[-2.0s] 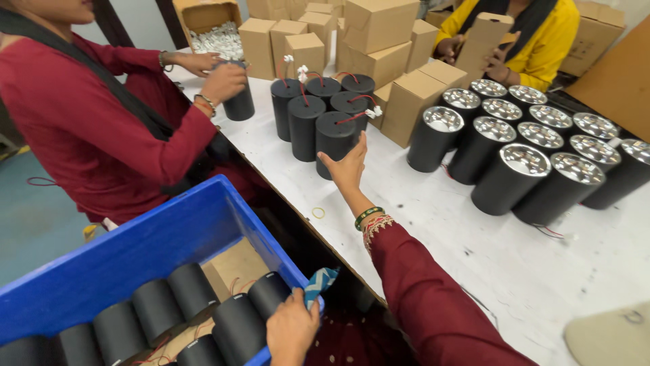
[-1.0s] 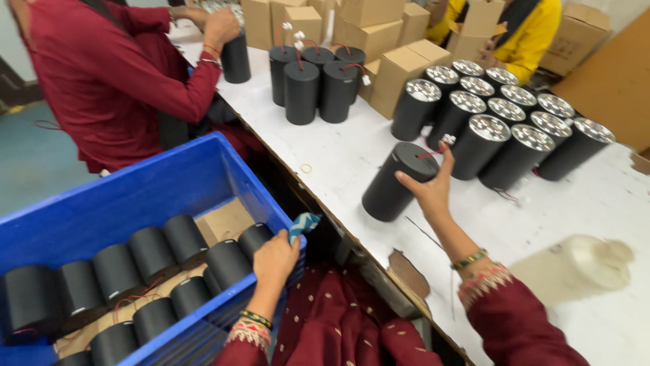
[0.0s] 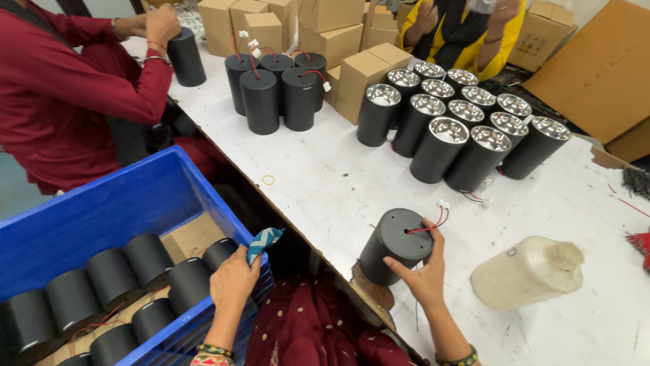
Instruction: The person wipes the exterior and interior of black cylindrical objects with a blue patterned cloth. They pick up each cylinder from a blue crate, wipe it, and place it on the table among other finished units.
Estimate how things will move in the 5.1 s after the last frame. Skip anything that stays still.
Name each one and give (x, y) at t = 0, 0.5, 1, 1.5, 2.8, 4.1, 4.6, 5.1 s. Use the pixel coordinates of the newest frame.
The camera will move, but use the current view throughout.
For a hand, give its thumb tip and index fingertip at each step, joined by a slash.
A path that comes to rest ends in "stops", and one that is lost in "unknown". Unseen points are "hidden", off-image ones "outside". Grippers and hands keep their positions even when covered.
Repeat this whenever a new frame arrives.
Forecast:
blue patterned cloth: (262, 243) (252, 233) (254, 238) (312, 212) (424, 215) (389, 213) (446, 286) (446, 241)
left hand: (260, 253)/(247, 256) (250, 248)/(238, 249) (250, 251)/(239, 251) (323, 212)/(333, 204) (408, 216)/(413, 201) (388, 225)/(388, 214) (421, 283)/(446, 263) (440, 244)/(442, 223)
right hand: (386, 261)/(426, 222) (385, 264)/(422, 229) (383, 263)/(423, 230) (384, 264)/(424, 229) (387, 263)/(420, 228) (386, 265)/(422, 226) (401, 251)/(418, 234) (389, 258)/(409, 235)

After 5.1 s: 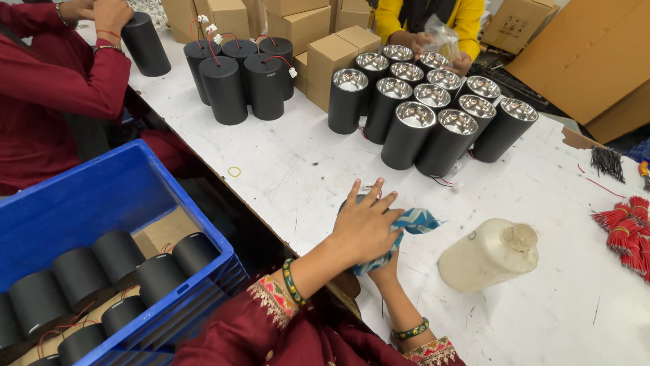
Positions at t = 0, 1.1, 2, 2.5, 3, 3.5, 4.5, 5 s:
black cylindrical light housing with red wires: (362, 232) (366, 239) (363, 241) (359, 234) (339, 285) (360, 261) (382, 264) (387, 257)
blue patterned cloth: (404, 228) (393, 204) (373, 233) (301, 237) (336, 231) (368, 300) (339, 292) (299, 260)
left hand: (397, 231)/(401, 209) (391, 195)/(387, 184) (361, 238)/(372, 209) (293, 226)/(297, 207) (329, 247)/(331, 209) (352, 317)/(368, 271) (337, 296)/(352, 290) (294, 275)/(312, 262)
right hand: (356, 246)/(376, 222) (349, 251)/(382, 216) (354, 245)/(376, 217) (349, 248)/(375, 216) (370, 264)/(347, 249) (374, 275)/(369, 246) (432, 260)/(383, 228) (427, 262)/(401, 233)

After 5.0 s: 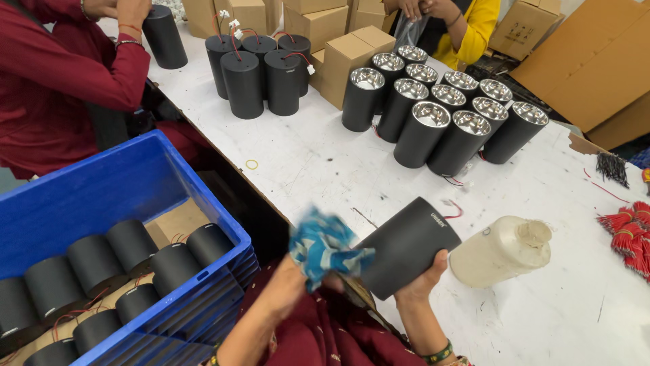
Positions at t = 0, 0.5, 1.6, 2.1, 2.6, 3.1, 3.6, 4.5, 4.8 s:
black cylindrical light housing with red wires: (405, 248) (369, 277) (371, 264) (359, 271) (356, 293) (368, 256) (371, 255) (334, 296) (333, 312)
blue patterned cloth: (324, 247) (376, 252) (331, 277) (381, 289) (328, 242) (301, 248) (318, 250) (296, 227) (318, 246)
left hand: (320, 261)/(336, 250) (376, 271)/(376, 228) (337, 289)/(337, 258) (369, 301)/(390, 263) (334, 251)/(351, 246) (300, 247)/(317, 241) (311, 262)/(336, 251) (290, 242)/(300, 253) (313, 257)/(316, 261)
right hand: (445, 253)/(418, 226) (398, 273)/(374, 249) (418, 259)/(389, 242) (358, 280)/(358, 254) (407, 263)/(367, 252) (421, 258)/(387, 239) (408, 266)/(397, 242) (383, 278)/(345, 271) (361, 293)/(321, 293)

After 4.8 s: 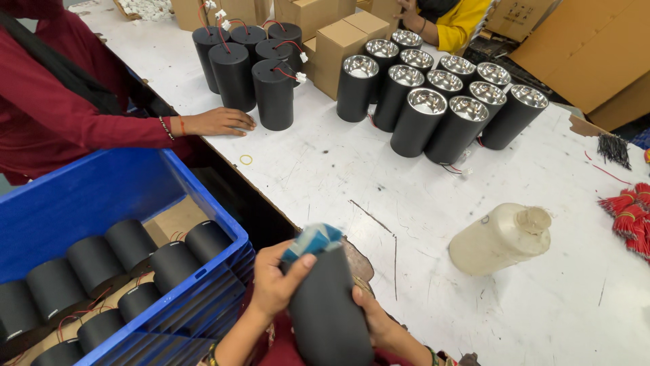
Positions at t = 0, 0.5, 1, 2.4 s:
black cylindrical light housing with red wires: (330, 307) (349, 273) (360, 255) (367, 263)
blue patterned cloth: (313, 242) (338, 261) (338, 238) (374, 246)
left hand: (307, 254)/(311, 257) (336, 269)/(323, 277) (341, 260)/(342, 245) (350, 257)/(362, 240)
right hand: (359, 288)/(319, 287) (349, 317)/(357, 240) (353, 282)/(373, 229) (357, 295)/(378, 237)

